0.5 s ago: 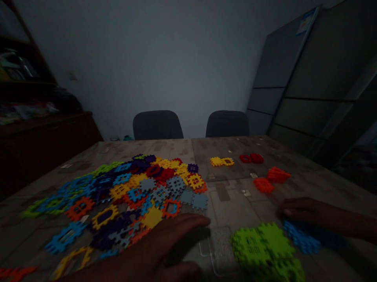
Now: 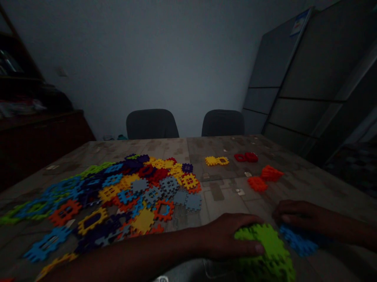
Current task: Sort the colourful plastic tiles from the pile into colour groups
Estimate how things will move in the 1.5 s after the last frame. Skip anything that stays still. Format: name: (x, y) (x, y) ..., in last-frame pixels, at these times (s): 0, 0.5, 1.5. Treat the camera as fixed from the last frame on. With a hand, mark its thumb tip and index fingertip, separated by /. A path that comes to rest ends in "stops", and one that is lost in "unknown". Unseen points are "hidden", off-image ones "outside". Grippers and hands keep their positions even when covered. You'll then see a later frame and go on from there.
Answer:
left hand: (270, 257)/(269, 226) (271, 260)/(270, 229) (245, 225)/(249, 222)
right hand: (281, 217)/(277, 223) (291, 217)/(291, 226) (289, 277)/(246, 224)

